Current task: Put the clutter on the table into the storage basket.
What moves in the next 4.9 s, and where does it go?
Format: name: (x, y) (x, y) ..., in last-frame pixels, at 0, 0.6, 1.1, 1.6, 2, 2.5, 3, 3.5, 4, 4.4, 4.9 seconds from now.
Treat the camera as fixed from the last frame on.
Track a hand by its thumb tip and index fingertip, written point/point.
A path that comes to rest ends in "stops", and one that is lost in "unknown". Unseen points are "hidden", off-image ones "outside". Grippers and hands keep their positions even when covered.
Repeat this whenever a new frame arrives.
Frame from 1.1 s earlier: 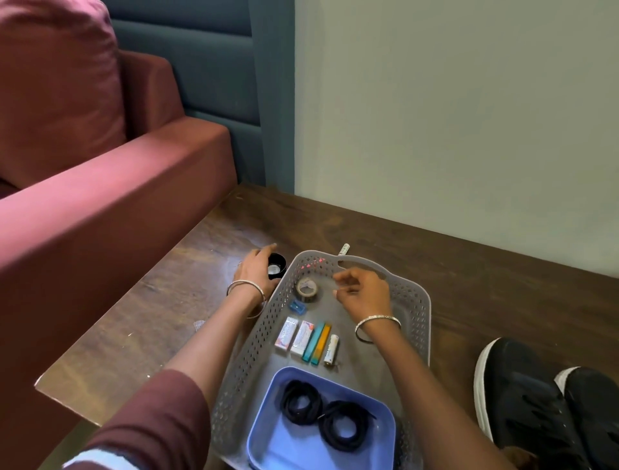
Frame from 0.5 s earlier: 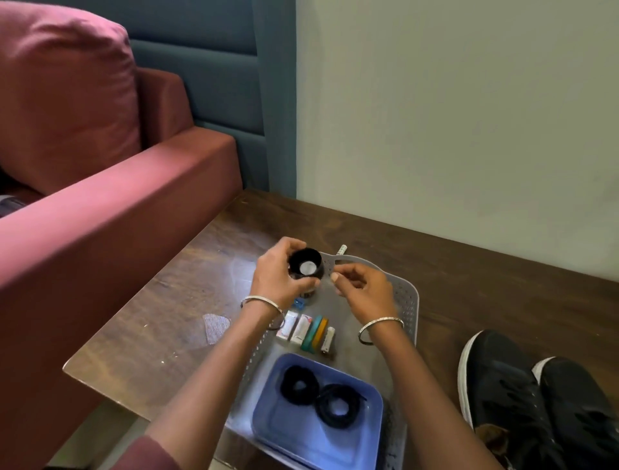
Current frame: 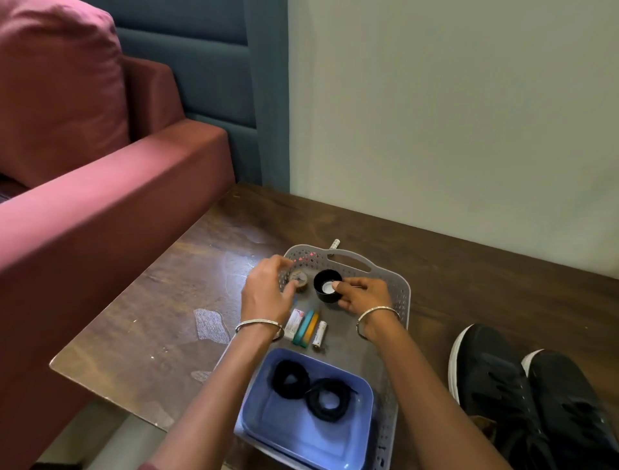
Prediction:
small white battery: (335, 245) (335, 245) (335, 245) (334, 243) (346, 250) (332, 338) (325, 337) (328, 339) stops
slim pink plastic case: hidden hidden hidden (286, 241) (288, 240) (296, 318) (289, 327) (323, 336) (352, 328) (343, 344) (336, 339)
left hand: (296, 284)/(291, 267) (273, 250)/(278, 246) (286, 258)/(290, 253) (279, 249)/(276, 248) (283, 253)/(280, 254) (294, 337)/(288, 337) (287, 341)/(280, 342) (320, 348)/(316, 351) (311, 338)/(314, 345) (301, 340)/(303, 346) (298, 339)/(301, 347)
right hand: (332, 285)/(338, 283) (341, 260)/(339, 263) (326, 252)/(334, 234) (330, 250)/(334, 241) (341, 265)/(342, 244) (332, 358)/(329, 324) (317, 355)/(323, 319) (318, 365)/(327, 316) (341, 356)/(354, 325) (339, 364)/(352, 341) (329, 358)/(347, 334)

